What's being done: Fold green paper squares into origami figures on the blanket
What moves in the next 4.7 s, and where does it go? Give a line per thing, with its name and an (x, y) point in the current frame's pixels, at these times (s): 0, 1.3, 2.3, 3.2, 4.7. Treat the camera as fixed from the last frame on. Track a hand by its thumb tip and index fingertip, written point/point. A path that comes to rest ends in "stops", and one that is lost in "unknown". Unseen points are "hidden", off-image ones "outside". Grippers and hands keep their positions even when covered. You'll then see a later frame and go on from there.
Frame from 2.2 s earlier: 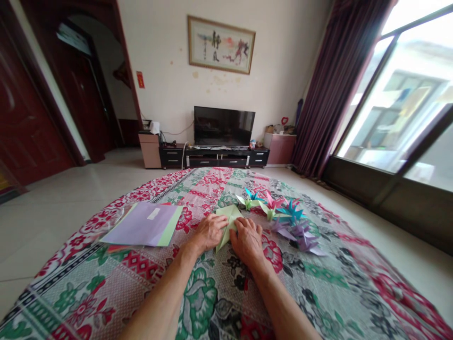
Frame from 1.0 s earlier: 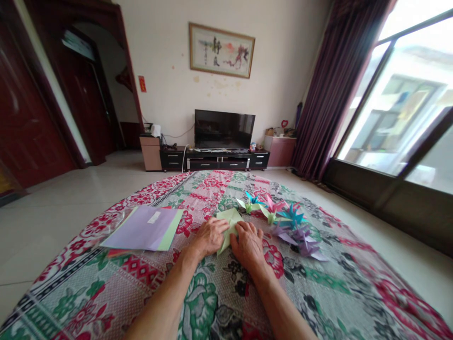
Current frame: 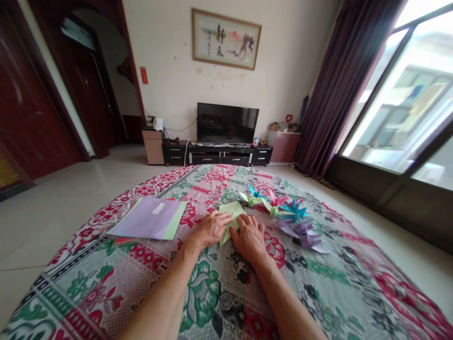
right hand: (232, 226)/(235, 221) (233, 230)/(236, 220) (229, 235)/(236, 219) (226, 241)/(230, 225) (234, 247)/(222, 246)

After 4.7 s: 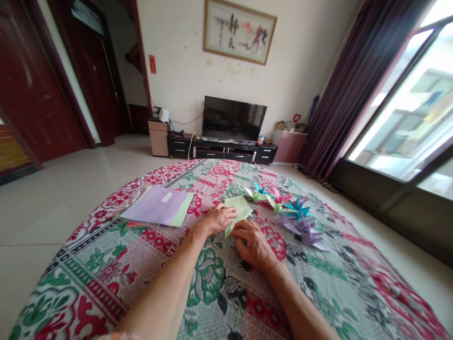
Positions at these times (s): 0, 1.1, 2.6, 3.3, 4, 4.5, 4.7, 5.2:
left hand: (233, 219)/(239, 217) (232, 219)/(238, 217) (225, 221)/(233, 220) (227, 224)/(235, 219) stops
right hand: (240, 238)/(227, 236) (236, 246)/(223, 238) (239, 243)/(225, 235) (236, 229)/(230, 227) (238, 230)/(231, 226) (241, 220)/(236, 215) stops

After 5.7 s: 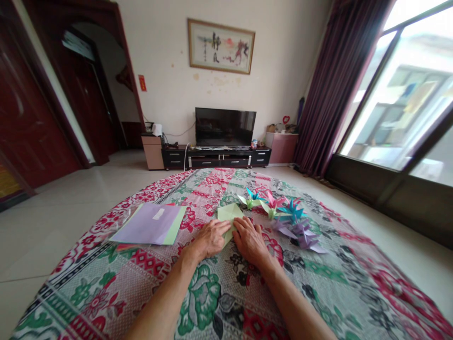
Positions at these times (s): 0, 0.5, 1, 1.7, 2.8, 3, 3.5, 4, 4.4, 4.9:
left hand: (220, 237)/(231, 226) (218, 236)/(232, 224) (218, 236)/(230, 228) (220, 240)/(229, 235) (213, 242)/(229, 234) (217, 235)/(229, 232) (223, 239)/(231, 232) (229, 228)/(233, 227) (228, 230)/(234, 224) (229, 233)/(234, 224)
right hand: (235, 231)/(231, 224) (235, 231)/(232, 223) (230, 235)/(231, 223) (226, 238)/(231, 223) (220, 242)/(231, 222) (217, 243)/(231, 223) (228, 242)/(230, 227) (234, 232)/(232, 228) stops

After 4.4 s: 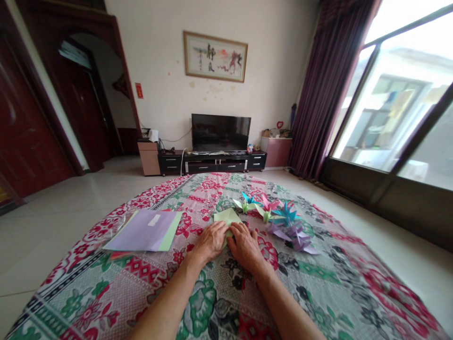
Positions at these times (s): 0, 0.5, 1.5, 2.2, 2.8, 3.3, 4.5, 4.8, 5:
light green origami paper: (227, 219) (226, 220) (227, 222) (226, 224) (224, 229) (220, 229) (225, 234) stops
left hand: (224, 234)/(230, 228) (225, 238)/(230, 228) (226, 238)/(229, 229) (218, 233)/(223, 215) (211, 230)/(217, 212) (205, 233)/(212, 227) (202, 242)/(209, 245) (200, 243)/(210, 246) (198, 240)/(212, 242)
right hand: (230, 236)/(227, 229) (231, 233)/(229, 229) (243, 221)/(239, 222) (230, 231)/(232, 220) (235, 237)/(225, 227) (225, 243)/(224, 224) (247, 235)/(239, 225) (237, 240)/(240, 236) (232, 251)/(239, 238)

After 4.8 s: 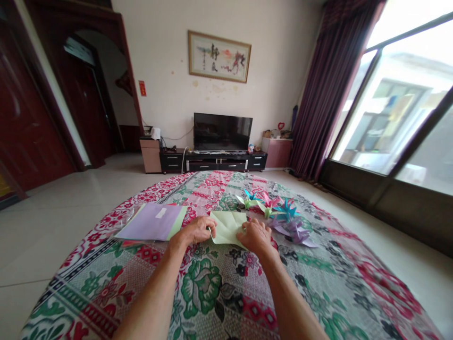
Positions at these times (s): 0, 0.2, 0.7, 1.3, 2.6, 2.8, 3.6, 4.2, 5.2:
left hand: (205, 235)/(214, 238) (203, 233)/(217, 234) (217, 233)/(221, 229) (218, 233)/(218, 222) (201, 233)/(218, 222) (202, 232)/(218, 224) (204, 227)/(219, 222) (213, 226)/(218, 225) (218, 218)/(220, 218)
right hand: (240, 233)/(243, 230) (235, 243)/(242, 231) (239, 244)/(237, 224) (239, 236)/(241, 229) (243, 233)/(243, 227) (243, 232)/(242, 228) (246, 233)/(239, 229) (243, 234)/(237, 230) (236, 235)/(237, 239)

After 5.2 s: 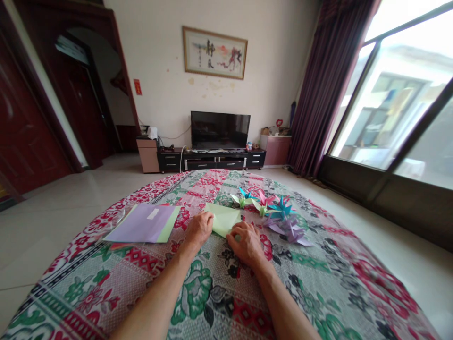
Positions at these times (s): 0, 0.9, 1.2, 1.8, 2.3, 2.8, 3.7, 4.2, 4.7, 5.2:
left hand: (211, 217)/(214, 218) (216, 222)/(214, 217) (216, 222)/(217, 214) (220, 224)/(219, 223) (220, 229)/(218, 218) stops
right hand: (229, 235)/(230, 239) (233, 238)/(226, 238) (229, 237)/(226, 239) (241, 241)/(229, 243) (243, 243)/(229, 246) (240, 243)/(227, 244) (243, 244)/(228, 244) stops

